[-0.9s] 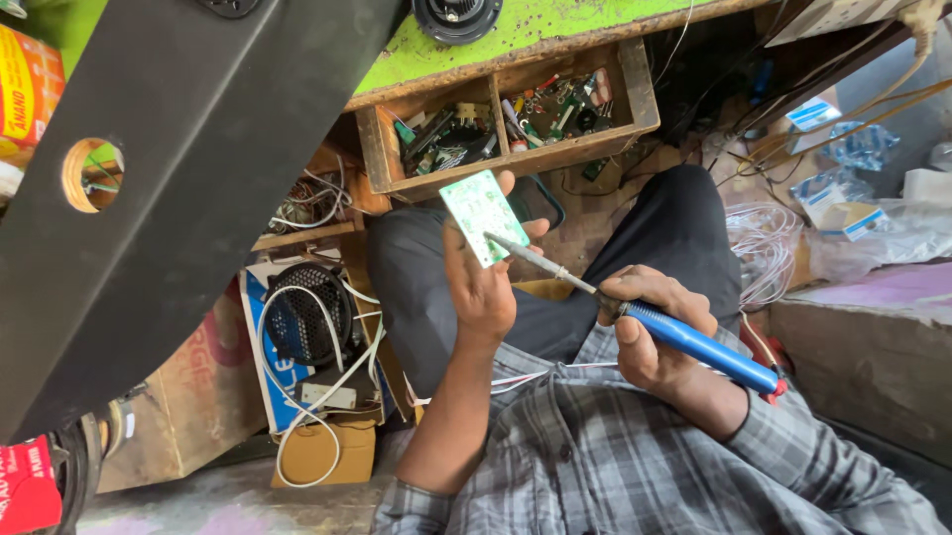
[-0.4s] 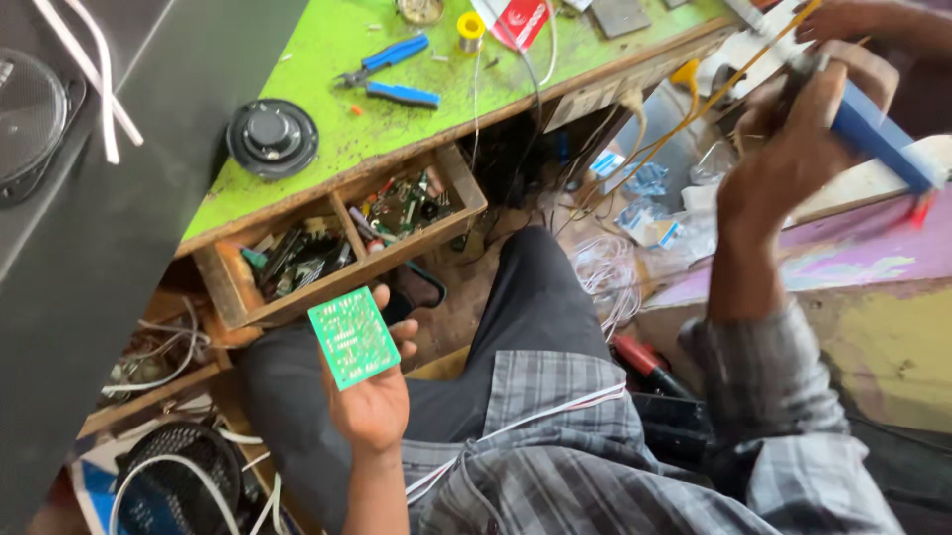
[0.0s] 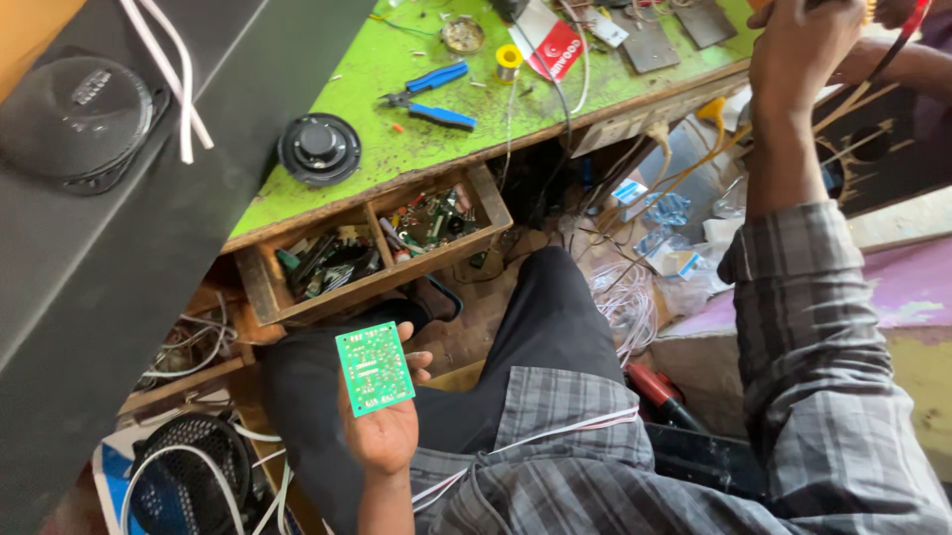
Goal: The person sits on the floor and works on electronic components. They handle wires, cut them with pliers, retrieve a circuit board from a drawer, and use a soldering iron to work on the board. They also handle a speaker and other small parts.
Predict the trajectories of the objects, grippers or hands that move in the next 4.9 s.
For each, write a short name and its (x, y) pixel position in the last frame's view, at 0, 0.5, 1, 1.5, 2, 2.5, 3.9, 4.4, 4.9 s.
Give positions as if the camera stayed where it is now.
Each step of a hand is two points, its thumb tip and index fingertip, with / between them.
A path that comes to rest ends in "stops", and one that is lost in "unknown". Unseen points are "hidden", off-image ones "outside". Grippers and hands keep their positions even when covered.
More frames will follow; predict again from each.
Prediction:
blue-handled soldering iron: (816, 87) (758, 2) stops
small green circuit board: (375, 369) (443, 360) (566, 123) (548, 50) outside stops
small round black speaker: (318, 149) (318, 149) (318, 149) (318, 149) (313, 141) (381, 218) (418, 321) (425, 318) (421, 313)
tiny component with wire leads: hidden hidden hidden hidden hidden hidden (398, 366) (421, 368) (418, 351)
left hand: (350, 382)/(376, 336) (421, 364)/(450, 335) (396, 339)/(405, 340) (406, 324)/(410, 314) (396, 325)/(402, 314) (397, 322)/(404, 314) (396, 364)/(386, 360) (414, 372)/(411, 361) (413, 361)/(407, 349)

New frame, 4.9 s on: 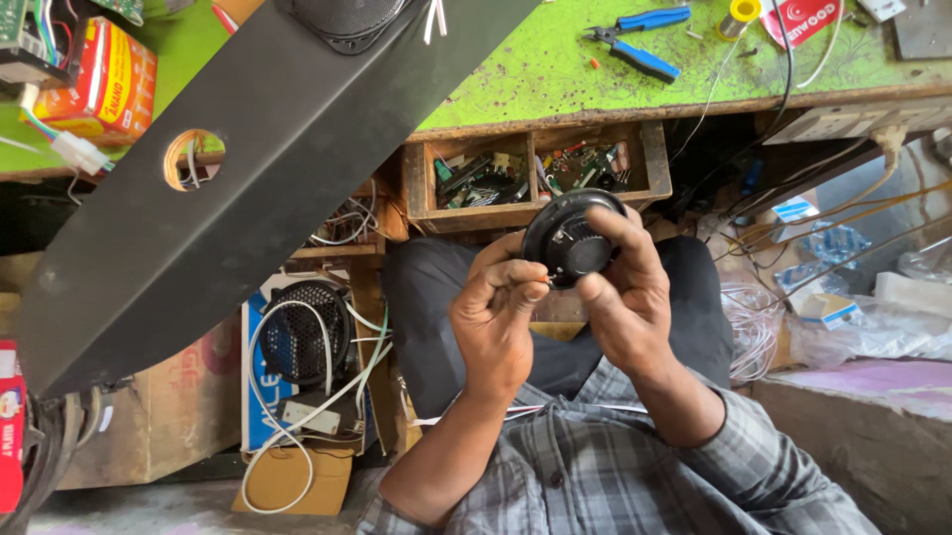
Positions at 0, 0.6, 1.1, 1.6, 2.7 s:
small round black speaker: (576, 238) (592, 240) (583, 244) (550, 240) (518, 248)
tiny component with wire leads: (552, 276) (578, 260) (580, 265) hidden hidden
left hand: (545, 284)/(542, 271) (572, 268)/(564, 252) (571, 283)/(566, 261) (542, 271)/(534, 260) (504, 270)/(496, 259)
right hand: (577, 283)/(596, 211) (590, 292)/(645, 196) (575, 289)/(648, 210) (547, 307)/(611, 209) (702, 45)/outside

